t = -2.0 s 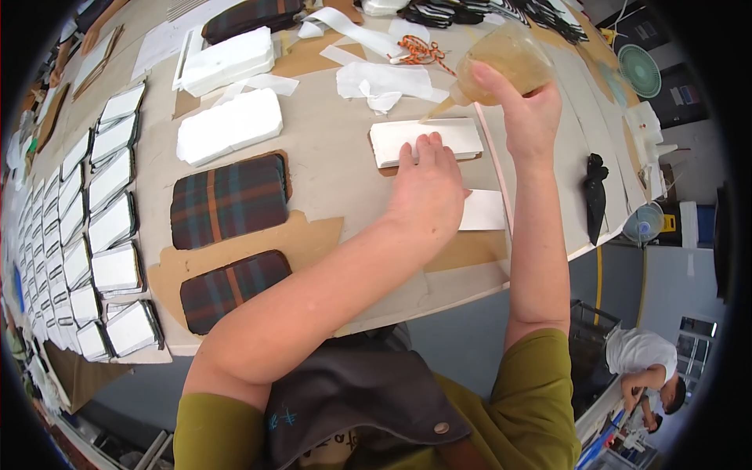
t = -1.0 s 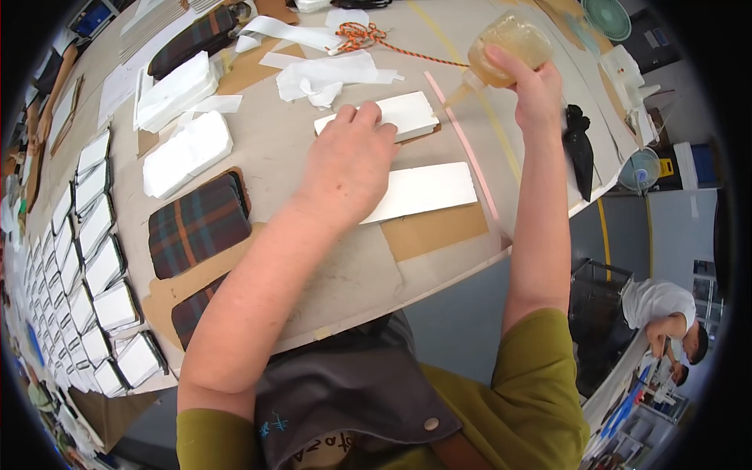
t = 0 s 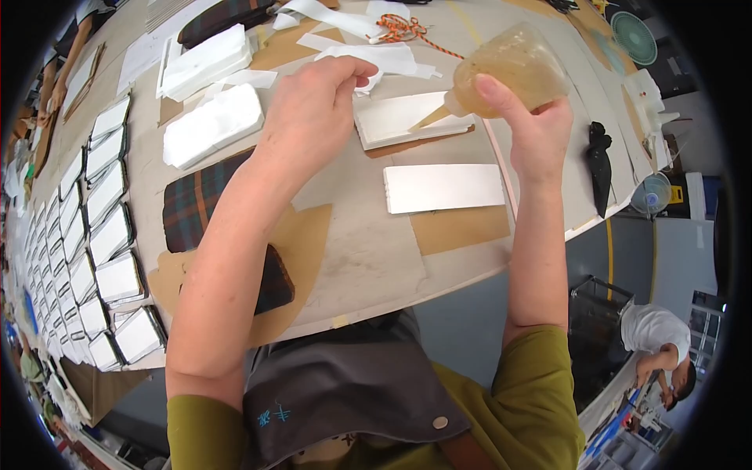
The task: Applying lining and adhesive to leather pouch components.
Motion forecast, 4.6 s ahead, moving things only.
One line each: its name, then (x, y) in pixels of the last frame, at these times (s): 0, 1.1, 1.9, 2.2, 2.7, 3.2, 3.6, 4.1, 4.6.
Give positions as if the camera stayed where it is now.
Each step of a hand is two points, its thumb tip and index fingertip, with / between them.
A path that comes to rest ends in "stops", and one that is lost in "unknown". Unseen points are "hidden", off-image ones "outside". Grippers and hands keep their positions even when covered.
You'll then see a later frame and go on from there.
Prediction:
translucent glue squeeze bottle: (510, 74) (551, 140) (499, 100) (514, 120) (537, 119) (594, 145) (588, 148) (594, 176) (591, 151)
left hand: (349, 75)/(366, 71) (459, 255)/(467, 205) (479, 253)/(474, 200) (476, 253)/(470, 201) (475, 256)/(468, 203) (458, 246)/(457, 195) (447, 236)/(450, 197) (437, 213)/(448, 192) (427, 193)/(442, 183)
right hand: (481, 79)/(495, 61) (574, 136)/(551, 116) (479, 111)/(488, 81) (501, 126)/(503, 94) (514, 121)/(535, 102) (578, 137)/(596, 127) (577, 146)/(589, 130) (609, 180)/(598, 156) (591, 150)/(600, 136)

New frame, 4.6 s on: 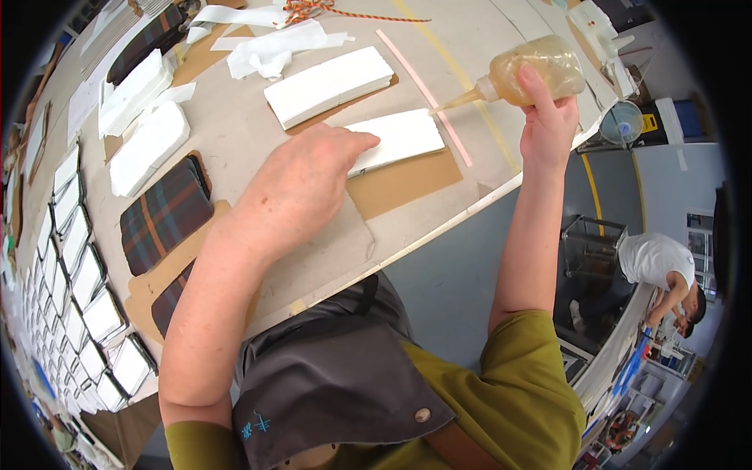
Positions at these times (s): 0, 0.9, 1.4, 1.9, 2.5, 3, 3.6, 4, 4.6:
translucent glue squeeze bottle: (531, 72) (440, 105) (518, 111) (619, 132) (180, 75) (218, 106) (210, 104) (194, 126) (139, 92)
left hand: (350, 155)/(367, 141) (341, 128)/(364, 125) (341, 133)/(361, 129) (328, 213)/(353, 170) (195, 255)/(172, 219) (166, 239)/(164, 201) (166, 235)/(165, 200) (168, 240)/(153, 211) (215, 225)/(188, 193)
right hand: (529, 69)/(539, 56) (403, 132)/(433, 86) (490, 119)/(521, 87) (608, 126)/(616, 105) (179, 56)/(180, 58) (225, 77)/(214, 101) (213, 76)/(203, 94) (191, 101)/(193, 112) (133, 91)/(138, 73)

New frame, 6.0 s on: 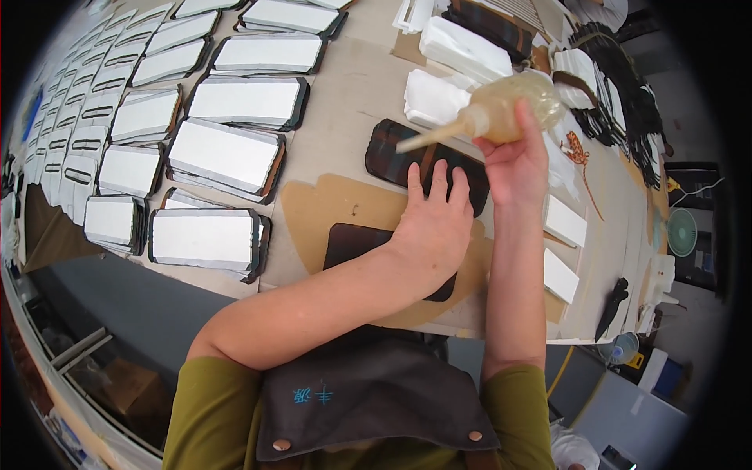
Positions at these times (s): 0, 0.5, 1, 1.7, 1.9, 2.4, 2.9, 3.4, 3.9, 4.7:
translucent glue squeeze bottle: (511, 108) (515, 98) (564, 144) (572, 174) (565, 181) (537, 149) (513, 137) (558, 182) (630, 235) (454, 175)
left hand: (462, 233)/(456, 188) (456, 238)/(453, 195) (447, 228)/(446, 190) (421, 202)/(440, 182) (424, 201)/(443, 182) (358, 136)/(368, 130) (358, 138)/(374, 136) (388, 180)/(422, 169) (405, 305)/(429, 281) (416, 341)/(426, 282)
right hand: (503, 105)/(499, 93) (488, 98)/(513, 82) (548, 140)/(568, 128) (558, 173)/(571, 159) (553, 180)/(566, 165) (522, 159)/(540, 127) (479, 150)/(510, 119) (537, 190)/(562, 164) (644, 259)/(631, 217) (445, 184)/(459, 150)

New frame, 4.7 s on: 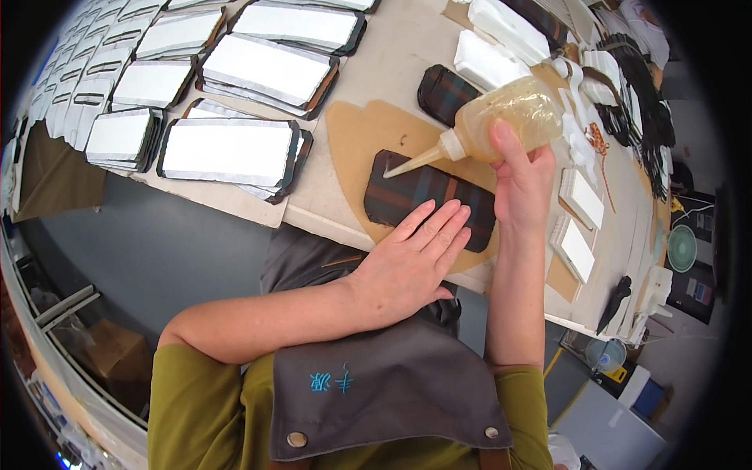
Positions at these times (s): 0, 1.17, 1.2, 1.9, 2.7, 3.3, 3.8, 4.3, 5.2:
translucent glue squeeze bottle: (505, 121) (538, 131) (545, 134) (603, 195) (582, 219) (544, 190) (551, 203) (599, 245) (613, 277)
left hand: (444, 297)/(462, 231) (439, 285)/(461, 238) (438, 285)/(460, 238) (431, 265)/(453, 226) (424, 253)/(451, 221) (338, 171)/(364, 157) (353, 177)/(384, 166) (407, 218)/(432, 206) (512, 74)/(503, 66)
right hand: (500, 123)/(508, 102) (509, 142)/(546, 111) (517, 146)/(553, 116) (579, 192)/(607, 174) (565, 221)/(576, 196) (509, 208)/(537, 157) (519, 218)/(549, 172) (585, 259)/(607, 229) (614, 245)/(626, 226)

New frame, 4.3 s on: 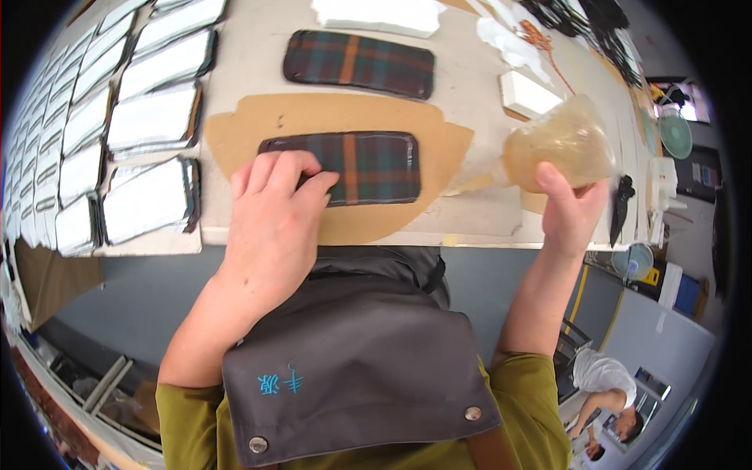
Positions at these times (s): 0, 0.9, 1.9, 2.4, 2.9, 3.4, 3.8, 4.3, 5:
translucent glue squeeze bottle: (557, 149) (604, 182) stops
white lining sheet: hidden (378, 14) (382, 2) (379, 2) (367, 60) (361, 74) (358, 77) (361, 78) (352, 78)
left hand: (311, 201)/(331, 178) (388, 4)/(376, 2) outside (366, 4)/outside (313, 45)/(289, 55) (311, 54)/(276, 57) (311, 59)/(282, 59) (310, 61)/(282, 61) (301, 54)/(309, 38)
right hand: (548, 171)/(569, 128) (590, 145)/(598, 120) outside outside (405, 65)/(406, 45) (394, 85)/(403, 56) (392, 86)/(400, 56) (416, 56)/(426, 22) (342, 79)/(340, 55)

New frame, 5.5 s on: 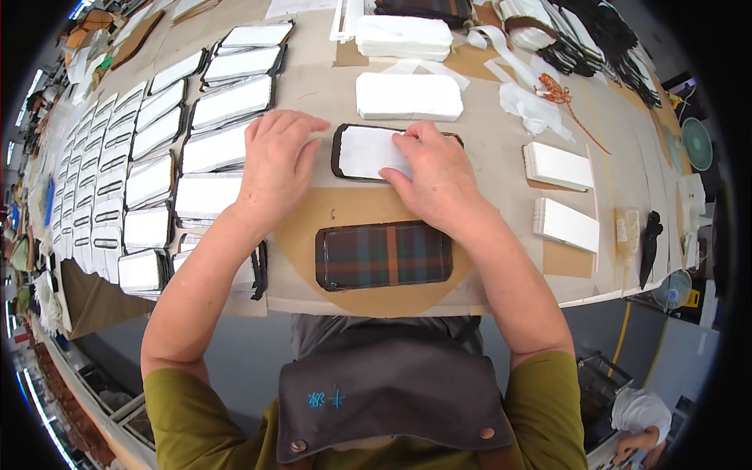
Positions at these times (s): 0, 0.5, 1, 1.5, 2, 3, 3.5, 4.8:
white lining sheet: hidden hidden hidden hidden hidden (236, 158) (385, 232) (387, 253)
left hand: (313, 147)/(324, 124) (321, 153)/(333, 148) (422, 152)/(431, 143) (434, 168)/(439, 138) (420, 153)/(421, 139) (202, 153)/(205, 136) (363, 263)/(353, 183) (343, 265)/(332, 249)
right hand: (390, 172)/(402, 149) (414, 172)/(422, 153) (466, 149)/(463, 135) (451, 157)/(454, 136) (464, 156)/(463, 131) (437, 160)/(433, 145) (436, 214)/(406, 208) (427, 261)/(426, 222)

